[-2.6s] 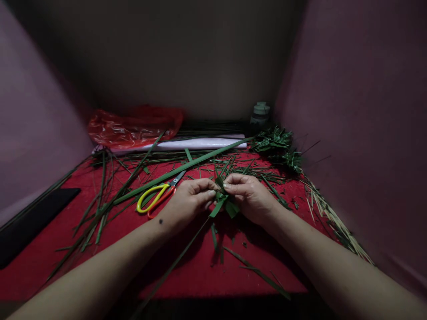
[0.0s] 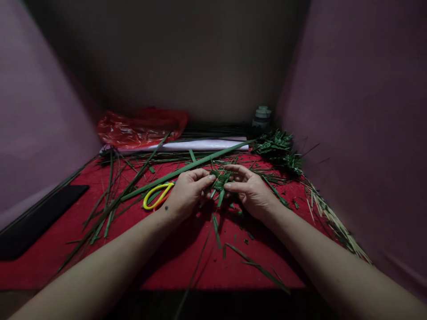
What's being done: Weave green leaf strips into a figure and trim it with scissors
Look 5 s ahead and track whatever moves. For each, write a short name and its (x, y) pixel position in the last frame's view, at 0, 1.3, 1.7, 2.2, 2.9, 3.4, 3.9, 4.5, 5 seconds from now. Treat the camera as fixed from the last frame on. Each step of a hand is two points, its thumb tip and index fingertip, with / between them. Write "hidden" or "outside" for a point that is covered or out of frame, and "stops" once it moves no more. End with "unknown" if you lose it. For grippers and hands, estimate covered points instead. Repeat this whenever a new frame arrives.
woven green leaf figure: (221, 180) (231, 172) (230, 171) (228, 168) (219, 168) (216, 170) (220, 167) (212, 176) (216, 180)
left hand: (218, 176)/(211, 185) (233, 198)/(232, 205) (232, 196)/(230, 202) (229, 189)/(227, 196) (225, 186)/(221, 195) (224, 187)/(222, 198) (237, 199)/(234, 209) (206, 173)/(206, 178) (211, 176)/(207, 184)
right hand: (226, 187)/(227, 168) (246, 167)/(248, 169) (245, 168)/(249, 171) (236, 168)/(236, 173) (231, 172)/(231, 176) (233, 170)/(231, 175) (218, 174)/(217, 167) (215, 183)/(215, 181) (213, 180)/(214, 179)

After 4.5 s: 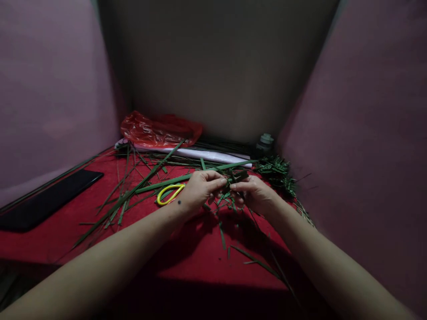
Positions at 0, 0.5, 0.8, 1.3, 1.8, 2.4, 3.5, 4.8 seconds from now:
woven green leaf figure: (230, 182) (229, 187) (229, 186) (227, 193) (227, 195) (228, 195) (234, 192) (231, 181)
left hand: (227, 179)/(225, 183) (226, 183)/(222, 189) (226, 182)/(223, 187) (226, 185)/(221, 190) (226, 187)/(221, 191) (226, 187)/(221, 191) (217, 177)/(216, 174) (224, 179)/(226, 177)
right hand: (232, 188)/(232, 187) (228, 186)/(227, 186) (228, 186)/(230, 185) (227, 189)/(226, 181) (226, 192)/(227, 185) (228, 193)/(229, 186) (237, 189)/(236, 180) (241, 180)/(234, 174)

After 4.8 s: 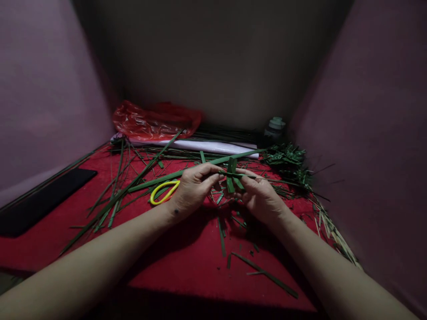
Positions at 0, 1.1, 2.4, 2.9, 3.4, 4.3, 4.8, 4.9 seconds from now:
woven green leaf figure: (232, 179) (234, 188) (236, 179) (231, 178) (236, 179) (244, 180) (257, 179) (257, 178)
long thin leaf rib: hidden hidden hidden hidden hidden (141, 148) (138, 154) (137, 155)
left hand: (222, 176)/(225, 173) (230, 184)/(230, 185) unknown
right hand: (243, 177)/(235, 170) (231, 191)/(233, 185) (239, 181)/(244, 181) (242, 181)/(248, 177) unknown

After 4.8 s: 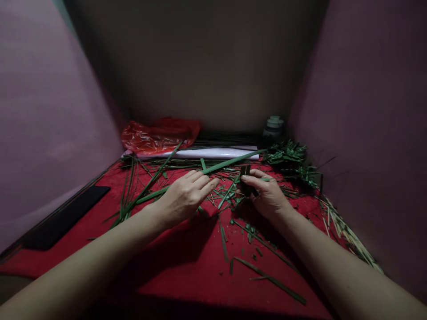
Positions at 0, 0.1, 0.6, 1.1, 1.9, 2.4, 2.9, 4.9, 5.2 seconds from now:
woven green leaf figure: (245, 181) (245, 181) (245, 180) (241, 183) (238, 185) (233, 189) (235, 202) stops
long thin leaf rib: (138, 168) (137, 170) (133, 177) hidden hidden hidden (294, 215) (324, 212) (323, 212)
left hand: (206, 191)/(218, 182) (206, 191)/(218, 182) (207, 189)/(218, 182) (217, 188)/(220, 187) (222, 190)/(224, 191) (212, 182)/(212, 187) (203, 204)/(201, 204) unknown
right hand: (244, 177)/(247, 175) (244, 177)/(248, 175) (243, 177)/(248, 176) (239, 181)/(245, 181) (237, 183)/(242, 184) (247, 179)/(249, 178) unknown

